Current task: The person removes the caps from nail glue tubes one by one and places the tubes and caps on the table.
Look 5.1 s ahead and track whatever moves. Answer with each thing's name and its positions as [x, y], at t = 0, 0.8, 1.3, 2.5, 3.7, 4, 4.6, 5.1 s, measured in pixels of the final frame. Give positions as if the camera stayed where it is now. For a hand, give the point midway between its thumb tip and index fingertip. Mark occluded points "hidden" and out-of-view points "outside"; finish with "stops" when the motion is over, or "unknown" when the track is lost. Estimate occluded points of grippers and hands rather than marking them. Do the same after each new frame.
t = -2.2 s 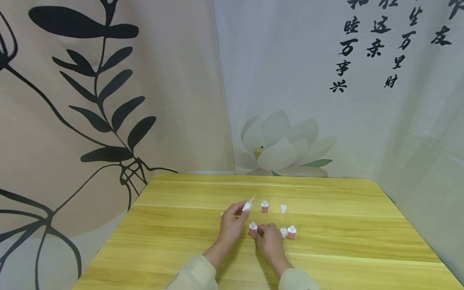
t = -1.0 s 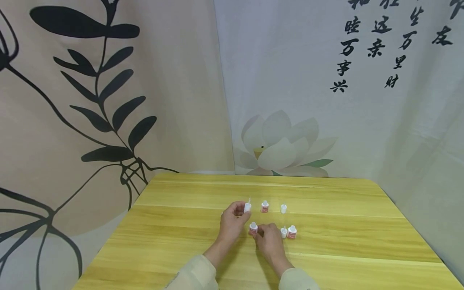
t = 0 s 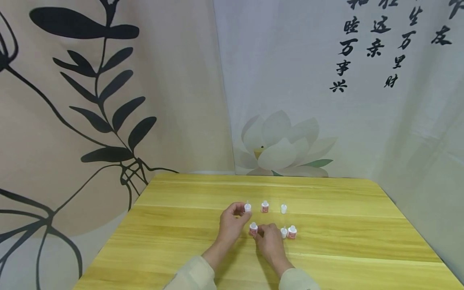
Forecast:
white nail glue brush cap: [248, 208] [246, 202] [240, 198] [209, 196] [210, 210] [211, 212] [212, 216] [212, 217]
left hand: [245, 210] [244, 204] [238, 201] [207, 197] [208, 212] [208, 214] [209, 218] [209, 220]

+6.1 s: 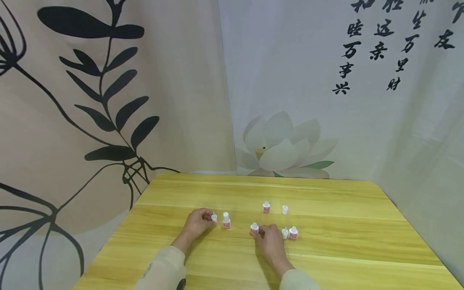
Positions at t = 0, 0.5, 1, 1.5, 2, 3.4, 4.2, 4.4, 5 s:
left hand: [211, 220] [208, 220] [204, 221] [209, 222] [215, 223] [221, 224] stops
right hand: [250, 233] [251, 233] [252, 231] [248, 221] [245, 209] [224, 206] [221, 212] [221, 214] [222, 216]

